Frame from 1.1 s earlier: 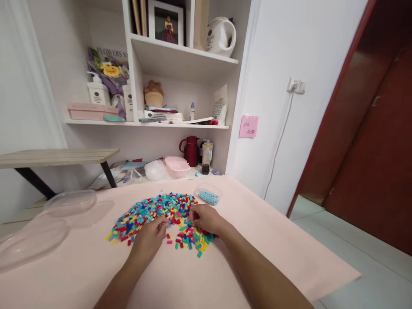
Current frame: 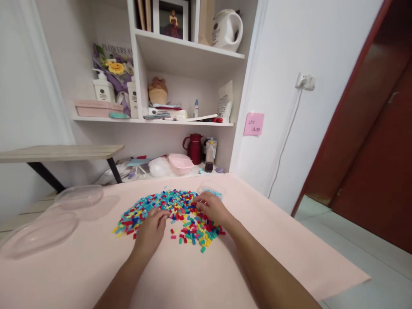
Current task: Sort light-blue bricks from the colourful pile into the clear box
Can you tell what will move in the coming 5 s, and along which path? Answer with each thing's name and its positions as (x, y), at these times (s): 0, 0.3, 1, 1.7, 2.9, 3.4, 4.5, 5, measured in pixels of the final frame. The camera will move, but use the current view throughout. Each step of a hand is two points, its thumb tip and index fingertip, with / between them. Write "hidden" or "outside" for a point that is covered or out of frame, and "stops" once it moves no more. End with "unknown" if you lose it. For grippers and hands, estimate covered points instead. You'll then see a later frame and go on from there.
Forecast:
small bunch of light-blue bricks: hidden hidden hidden (177, 219) (205, 193) (203, 195) (221, 184) (221, 185)
left hand: (165, 217)/(171, 216) (167, 220)/(174, 222) (168, 225)/(173, 226) (172, 221)/(175, 223) (177, 219)/(176, 227) (174, 216)/(173, 224) (175, 219)/(175, 228) (175, 219)/(176, 225)
right hand: (200, 203)/(194, 201) (191, 217)/(180, 219) (195, 215)/(185, 218) (183, 225)/(175, 219) (204, 203)/(206, 201) (202, 204)/(203, 203) (220, 182)/(217, 184) (222, 183)/(219, 184)

